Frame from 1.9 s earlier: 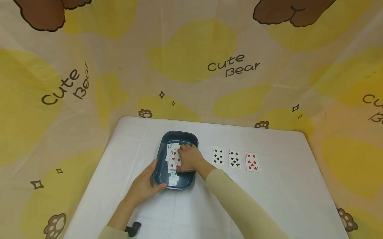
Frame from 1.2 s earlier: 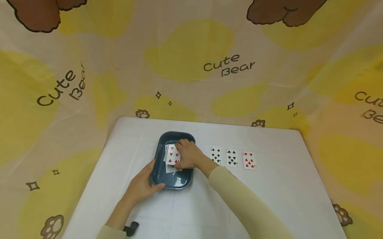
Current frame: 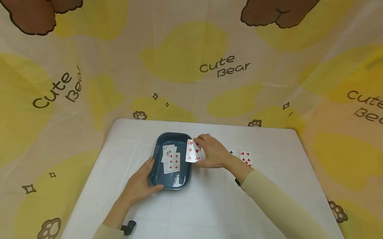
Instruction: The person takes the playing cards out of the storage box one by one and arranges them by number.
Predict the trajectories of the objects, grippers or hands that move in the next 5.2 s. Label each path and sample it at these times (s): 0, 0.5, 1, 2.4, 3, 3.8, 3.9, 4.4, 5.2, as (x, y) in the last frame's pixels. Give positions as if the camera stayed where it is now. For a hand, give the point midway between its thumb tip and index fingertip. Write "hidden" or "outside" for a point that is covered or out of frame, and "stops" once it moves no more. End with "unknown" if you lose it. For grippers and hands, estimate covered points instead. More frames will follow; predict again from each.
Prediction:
six of hearts card: (193, 151) (208, 157) (216, 172) (212, 177) stops
right hand: (193, 151) (207, 158) (214, 173) (211, 177) (212, 176) (196, 160) (191, 158) (173, 157) (171, 163)

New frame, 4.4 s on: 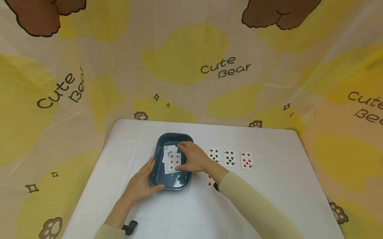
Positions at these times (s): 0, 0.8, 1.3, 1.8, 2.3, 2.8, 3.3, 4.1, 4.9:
six of diamonds card: (175, 162) (174, 162) (174, 163) (173, 164) (173, 164) (173, 156) (181, 147) (211, 140) (228, 156)
right hand: (174, 157) (172, 163) (173, 165) (173, 166) (173, 164) (172, 155) (180, 147) (211, 141) (227, 158)

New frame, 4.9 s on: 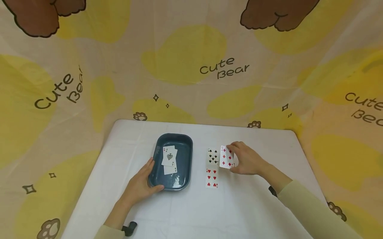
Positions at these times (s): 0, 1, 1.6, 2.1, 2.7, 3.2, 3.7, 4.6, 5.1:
six of diamonds card: (227, 157) (229, 179) stops
right hand: (226, 158) (229, 180) (229, 180) (229, 179) (240, 152) (240, 146) (235, 145) (210, 147) (172, 154)

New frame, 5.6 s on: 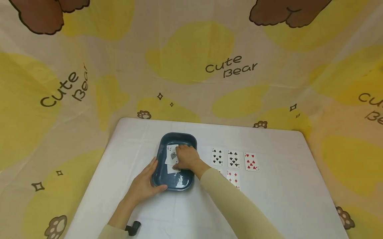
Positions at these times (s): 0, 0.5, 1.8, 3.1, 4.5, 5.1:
ace of spades card: (173, 156) (172, 157) (212, 165) (214, 204) stops
ace of hearts card: (171, 147) (171, 147) (171, 147) (171, 147) (172, 154) (184, 151)
right hand: (173, 158) (172, 159) (211, 167) (211, 190) (170, 154) (182, 152)

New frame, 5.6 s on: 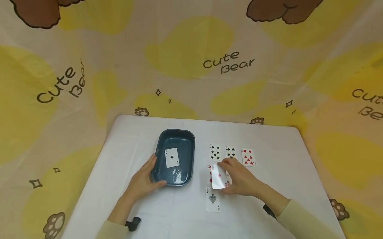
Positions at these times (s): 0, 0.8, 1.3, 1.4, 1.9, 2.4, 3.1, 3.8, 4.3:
ace of hearts card: (220, 176) (235, 201) (235, 202) (228, 205) stops
right hand: (217, 178) (231, 202) (230, 200) (227, 196) (198, 162) (170, 154) (167, 159) stops

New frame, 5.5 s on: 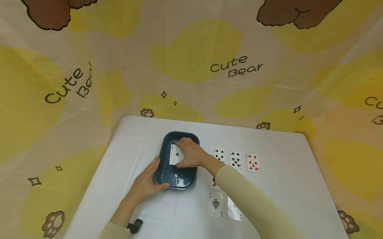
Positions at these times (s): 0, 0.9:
ace of clubs card: (177, 154) (226, 173)
right hand: (173, 155) (222, 174)

